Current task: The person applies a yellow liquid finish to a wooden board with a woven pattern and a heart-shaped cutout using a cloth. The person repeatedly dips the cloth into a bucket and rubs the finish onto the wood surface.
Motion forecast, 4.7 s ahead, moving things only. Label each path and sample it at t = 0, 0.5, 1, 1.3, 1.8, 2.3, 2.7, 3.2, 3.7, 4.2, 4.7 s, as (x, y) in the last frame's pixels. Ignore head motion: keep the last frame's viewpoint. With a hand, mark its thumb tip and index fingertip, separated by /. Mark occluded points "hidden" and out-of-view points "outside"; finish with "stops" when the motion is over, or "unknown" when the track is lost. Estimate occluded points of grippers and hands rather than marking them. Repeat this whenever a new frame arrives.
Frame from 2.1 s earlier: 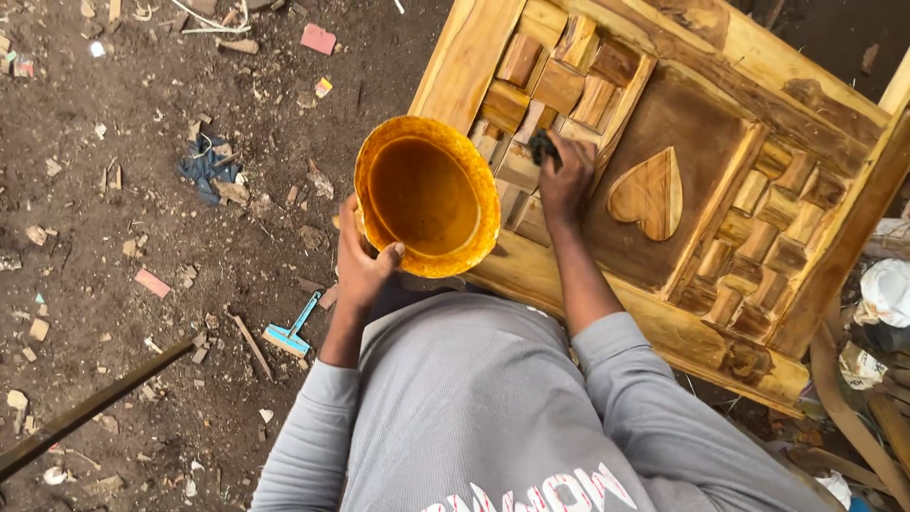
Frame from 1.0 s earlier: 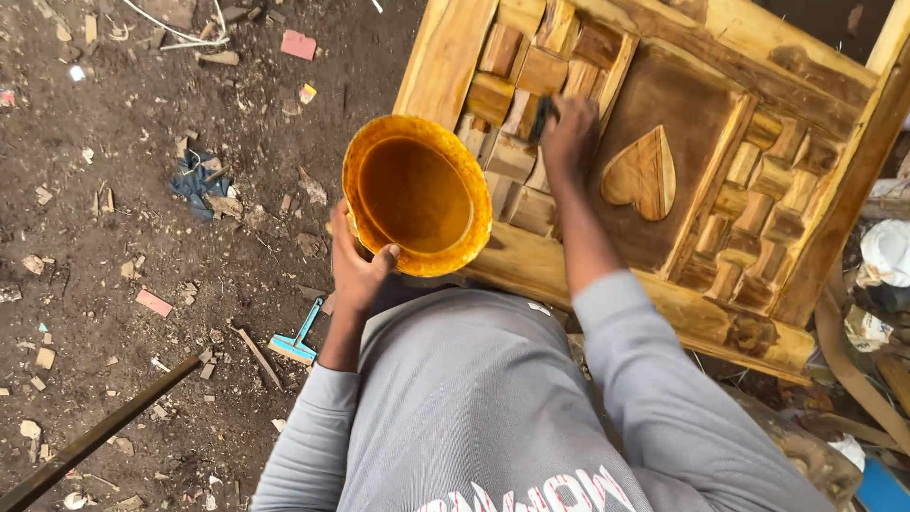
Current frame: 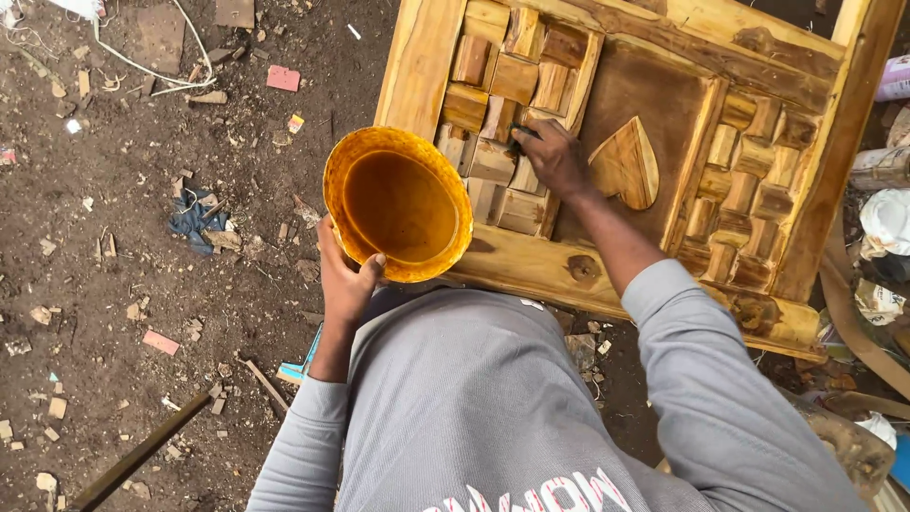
small dark cloth: (519, 141) (549, 121) (555, 124) (528, 112) (542, 136) (551, 137) (567, 124) (550, 127) (531, 127) (552, 120) (517, 145)
right hand: (524, 136)/(513, 130) (544, 134)/(555, 106) (559, 122)/(544, 115) (542, 116)/(527, 102) (554, 156)/(534, 146) (571, 158)/(547, 150) (574, 134)/(560, 107) (555, 144)/(543, 130) (542, 133)/(528, 124) (561, 133)/(555, 126) (527, 153)/(513, 131)

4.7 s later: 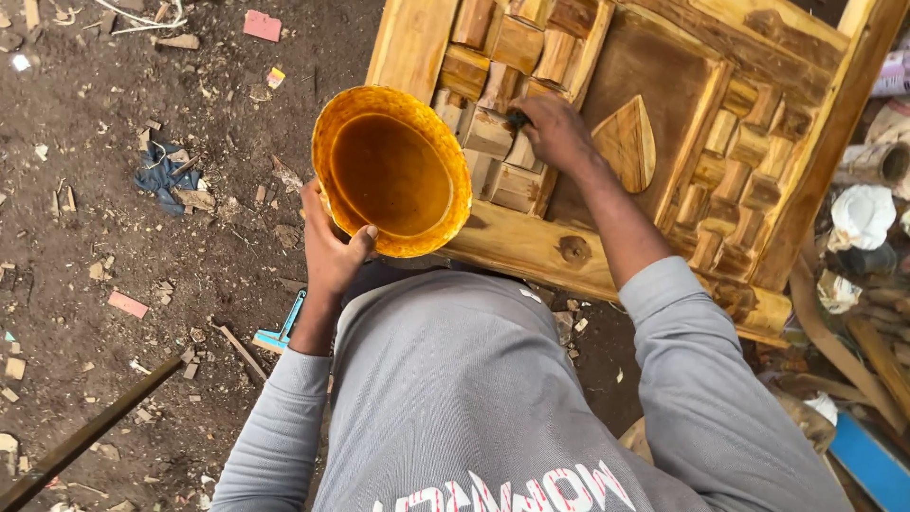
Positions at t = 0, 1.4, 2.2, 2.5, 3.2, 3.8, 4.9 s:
small dark cloth: (516, 118) (555, 94) (531, 146) (530, 144) (512, 151) (527, 123) (508, 159)
right hand: (526, 128)/(514, 102) (557, 83)/(551, 75) (531, 146)/(536, 125) (516, 141)/(533, 127) (509, 158)/(504, 144) (527, 132)/(518, 125) (523, 169)/(518, 137)

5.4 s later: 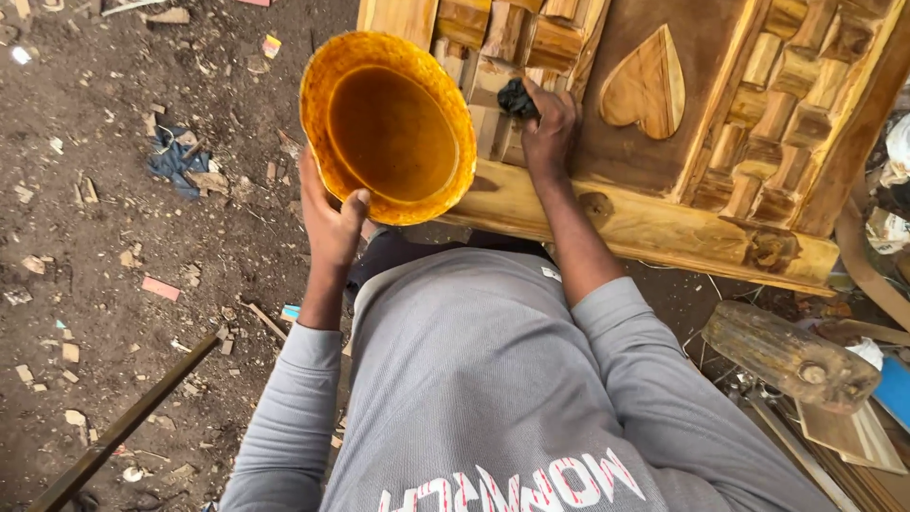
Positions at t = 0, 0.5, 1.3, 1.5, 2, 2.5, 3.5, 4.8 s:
small dark cloth: (516, 100) (520, 110) (558, 100) (567, 121) (549, 96) (533, 103) (560, 98) (549, 119)
right hand: (539, 107)/(530, 71) (539, 125)/(529, 89) (579, 107)/(565, 77) (594, 121)/(576, 110) (543, 118)/(550, 86) (539, 117)/(540, 95) (555, 97)/(568, 76) (554, 130)/(556, 105)

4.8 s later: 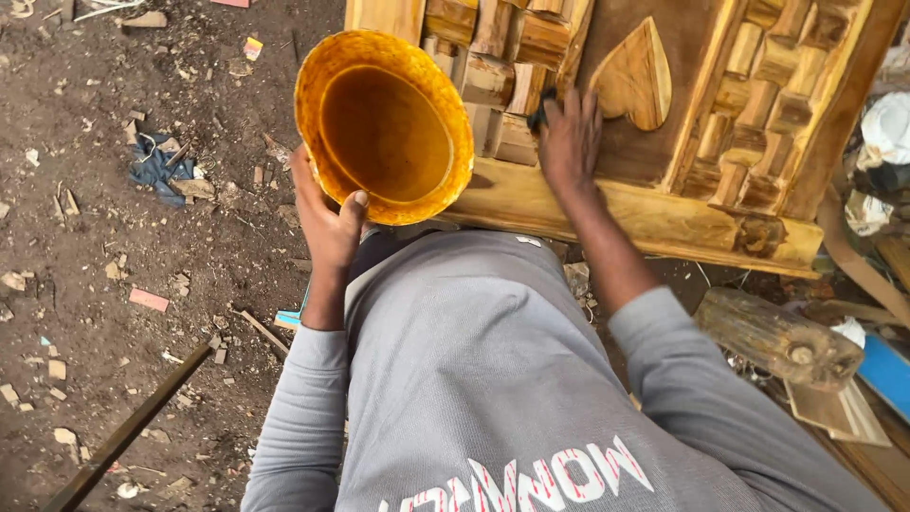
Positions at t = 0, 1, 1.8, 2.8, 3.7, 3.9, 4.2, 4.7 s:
small dark cloth: (542, 112) (485, 80) (490, 68) (495, 76) (491, 40) (490, 59) (477, 66) (484, 65)
right hand: (547, 124)/(549, 98) (488, 83)/(481, 59) (504, 74)/(495, 50) (498, 81)/(493, 58) (490, 51)/(489, 13) (499, 59)/(495, 30) (473, 96)/(478, 54) (489, 69)/(476, 63)

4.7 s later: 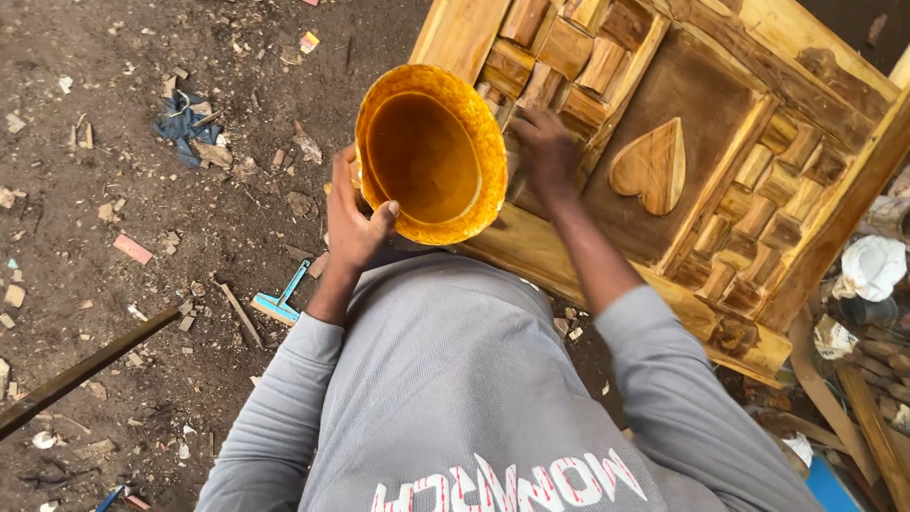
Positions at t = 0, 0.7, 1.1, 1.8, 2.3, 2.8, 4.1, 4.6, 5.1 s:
yellow-stained bucket: (431, 154) (431, 154) (430, 154) (428, 154) (433, 150) (431, 152) (429, 156) (431, 157) (448, 141)
small dark cloth: (519, 125) (521, 127) (514, 119) (521, 142) (536, 147) (540, 144) (528, 136) (526, 136) hidden
left hand: (395, 202)/(362, 142) (397, 204)/(367, 145) (396, 204)/(367, 147) (392, 204)/(365, 147) (400, 199)/(365, 143) (399, 199)/(367, 143) (397, 191)/(360, 139) (393, 193)/(362, 142) (414, 179)/(361, 134)
right hand: (522, 130)/(512, 121) (522, 124)/(519, 122) (519, 123)/(508, 119) (525, 162)/(514, 158) (528, 165)/(518, 156) (538, 165)/(530, 162) (535, 165)/(515, 145) (536, 165)/(519, 150) (528, 150)/(513, 140)

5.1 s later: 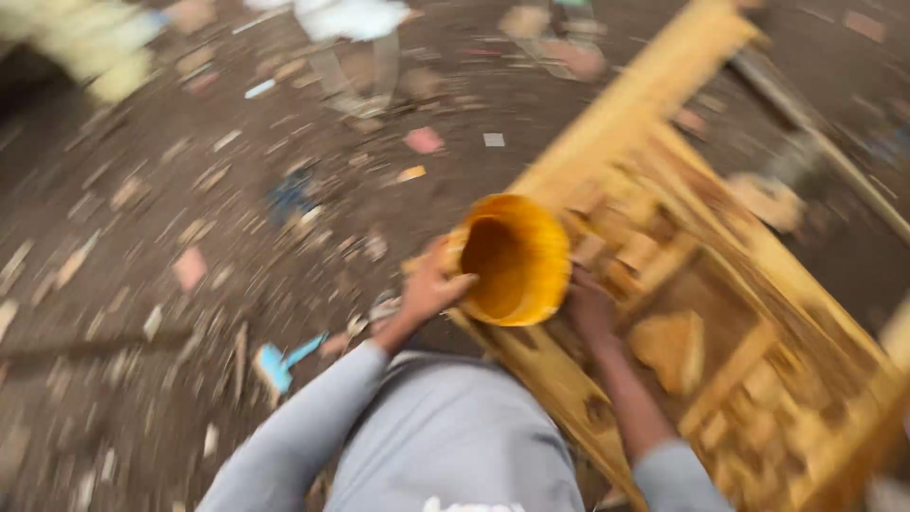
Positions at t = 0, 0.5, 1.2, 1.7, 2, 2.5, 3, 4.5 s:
yellow-stained bucket: (509, 260) (512, 243) (516, 243) (512, 250) (507, 252) (508, 255) (507, 256) (515, 243)
small dark cloth: hidden hidden hidden hidden hidden (584, 280) (572, 285) (589, 248)
left hand: (473, 278)/(445, 234) (479, 257)/(455, 221) (481, 260)/(455, 225) (474, 275)/(456, 237) (471, 277)/(452, 235) (471, 277)/(458, 242) (468, 279)/(455, 244) (480, 257)/(454, 220)
right hand: (566, 292)/(556, 281) (555, 267)/(555, 253) (568, 274)/(562, 265) (555, 286)/(556, 276) (569, 299)/(563, 288) (587, 288)/(590, 276) (572, 297)/(574, 284) (590, 247)/(593, 244)

